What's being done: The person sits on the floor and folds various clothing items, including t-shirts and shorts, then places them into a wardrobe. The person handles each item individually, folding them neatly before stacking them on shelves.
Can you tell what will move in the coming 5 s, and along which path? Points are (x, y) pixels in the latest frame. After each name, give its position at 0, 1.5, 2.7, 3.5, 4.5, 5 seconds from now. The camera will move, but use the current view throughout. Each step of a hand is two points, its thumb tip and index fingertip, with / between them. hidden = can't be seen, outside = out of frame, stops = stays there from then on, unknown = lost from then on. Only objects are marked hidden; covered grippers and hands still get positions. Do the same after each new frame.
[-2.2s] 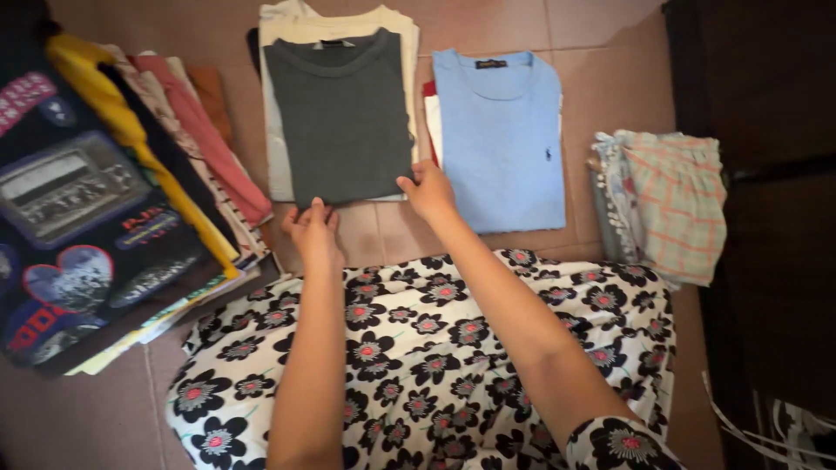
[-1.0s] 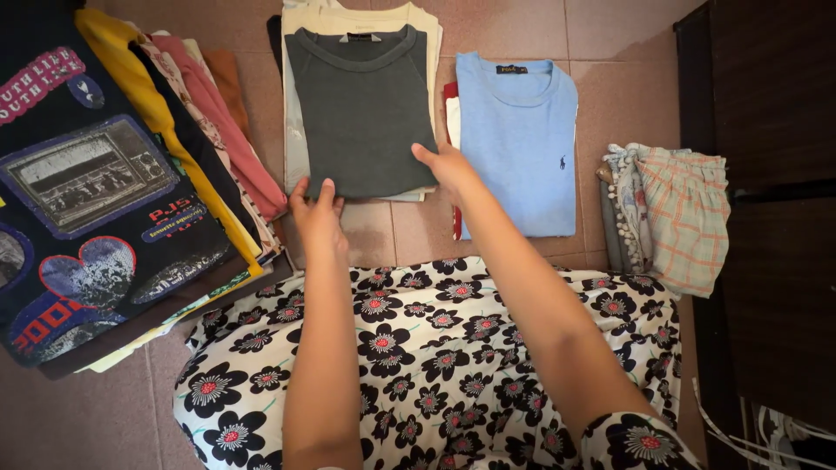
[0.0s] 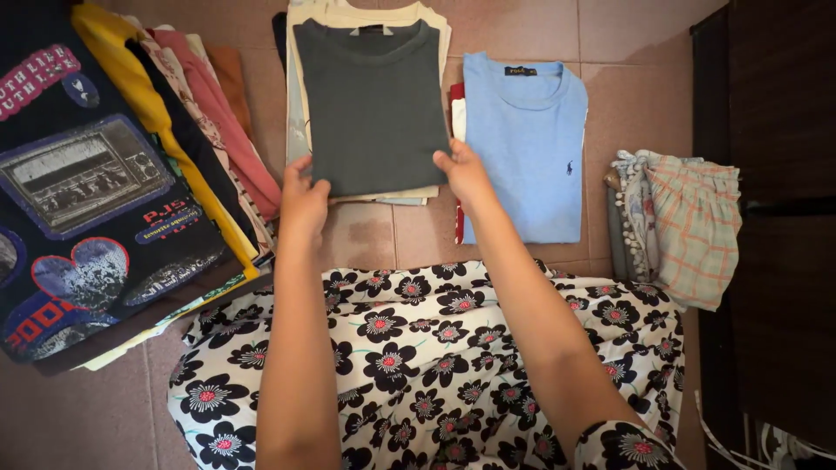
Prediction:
dark grey t-shirt: (372, 111) (618, 112) (525, 161) (524, 158) stops
cream Miami t-shirt: (372, 17) (552, 128) (533, 78) stops
pale blue cartoon t-shirt: hidden (333, 99) (333, 99) (333, 99) (360, 106) (360, 105)
left hand: (325, 184)/(310, 157) (525, 118)/(524, 131) (477, 222)/(475, 222) (470, 215)/(454, 194) (329, 187)/(326, 193) (311, 178)/(312, 181)
right hand: (434, 156)/(432, 143) (742, 112)/(778, 82) (565, 223)/(572, 197) (562, 216)/(579, 196) (406, 181)/(422, 177) (409, 151)/(422, 121)

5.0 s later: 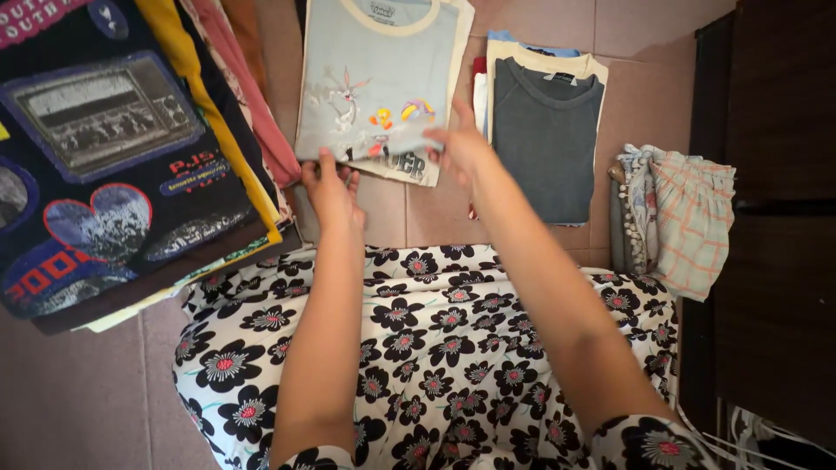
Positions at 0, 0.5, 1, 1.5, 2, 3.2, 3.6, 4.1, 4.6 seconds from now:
pale blue cartoon t-shirt: (375, 81) (384, 89) (378, 81) (381, 89) (385, 75) (695, 63) (566, 137) (583, 145) (552, 142)
cream t-shirt with dark lettering: (405, 166) (405, 166) (405, 166) (462, 24) (467, 20) hidden hidden (638, 94) (614, 78)
left hand: (323, 152)/(322, 155) (308, 147)/(319, 144) (320, 139)/(315, 143) (320, 143)/(312, 132) (324, 148)/(291, 135) (602, 77)/(615, 45) (501, 178)/(507, 163) (496, 190)/(501, 175) (472, 204)/(468, 193)
right hand: (427, 132)/(440, 102) (436, 160)/(426, 139) (438, 163)/(431, 141) (418, 172)/(434, 167) (443, 134)/(448, 108) outside (602, 187)/(602, 176) (615, 202)/(613, 196) (569, 211)/(569, 206)

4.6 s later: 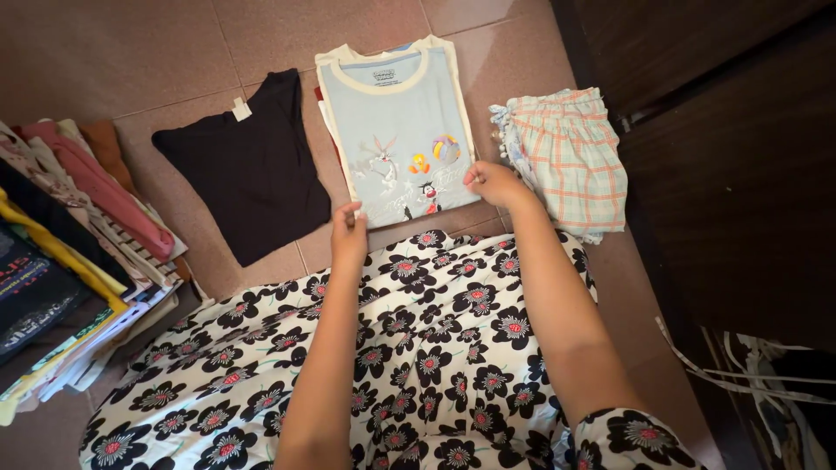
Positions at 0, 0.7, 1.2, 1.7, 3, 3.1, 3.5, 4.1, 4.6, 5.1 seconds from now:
pale blue cartoon t-shirt: (398, 134) (396, 134) (396, 134) (396, 134) (396, 134) (396, 134) (396, 134) (387, 185) (392, 185) (390, 179)
cream t-shirt with dark lettering: (444, 55) (440, 52) (440, 52) (440, 52) (440, 52) (440, 52) (440, 52) (386, 196) (354, 185) (385, 194)
black top: (248, 170) (250, 168) (238, 169) (246, 184) (405, 117) (407, 127) (402, 134) (410, 127) stops
left hand: (361, 216)/(357, 207) (267, 225)/(277, 226) (243, 247)/(254, 248) (228, 257)/(213, 259) (365, 205)/(367, 189) (362, 214)/(364, 200) (365, 219)/(354, 210) (361, 188)/(355, 177) (352, 207)/(346, 196) (361, 205)/(363, 200)
right hand: (471, 189)/(470, 184) (427, 180)/(420, 169) (317, 211)/(299, 192) (345, 223)/(317, 211) (487, 172)/(482, 172) (489, 177)/(484, 178) (459, 183)/(455, 166) (413, 199)/(402, 177) (413, 188)/(405, 171) (411, 186)/(405, 170)

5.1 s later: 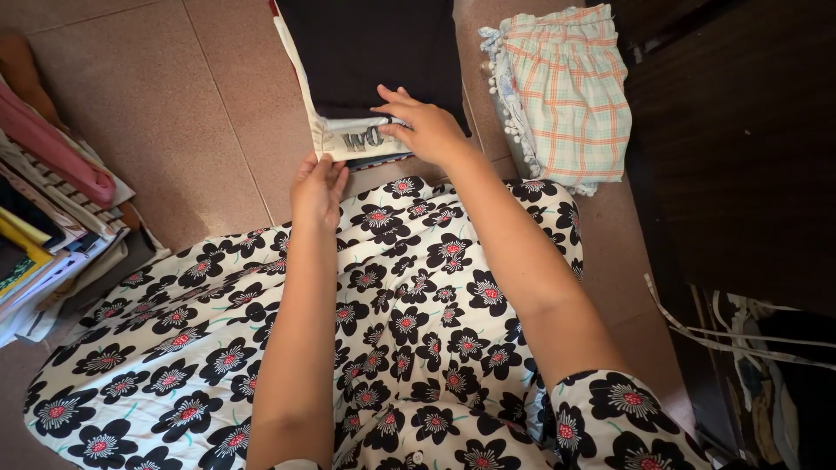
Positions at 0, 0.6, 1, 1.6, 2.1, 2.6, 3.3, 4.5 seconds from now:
dark grey t-shirt: (367, 153) (367, 153) (367, 153) (367, 153) (367, 153) (367, 153) (348, 65) (332, 13)
cream Miami t-shirt: hidden hidden hidden outside outside outside (304, 157) (254, 42)
pale blue cartoon t-shirt: (355, 123) (360, 127) (351, 132) outside outside (203, 213) (113, 188) (113, 188)
cream t-shirt with dark lettering: (355, 141) (319, 112) (302, 88) (306, 60) (213, 39) (150, 24) (138, 20) (138, 20)
black top: (372, 55) (371, 56) (373, 53) (267, 106) outside (206, 118) (186, 118) (186, 118)
blue Polo t-shirt: hidden hidden hidden outside outside outside outside (281, 72)
left hand: (325, 154)/(328, 148) (324, 129)/(335, 129) (328, 101)/(335, 103) (196, 146)/(210, 147) outside (195, 213)/(179, 197) (265, 199)/(255, 174) (287, 105)/(328, 99)
right hand: (381, 132)/(374, 112) (403, 141)/(374, 104) (406, 129)/(375, 99) (387, 118)/(339, 81) outside (325, 184)/(298, 158) (395, 141)/(374, 124) (403, 90)/(390, 60)

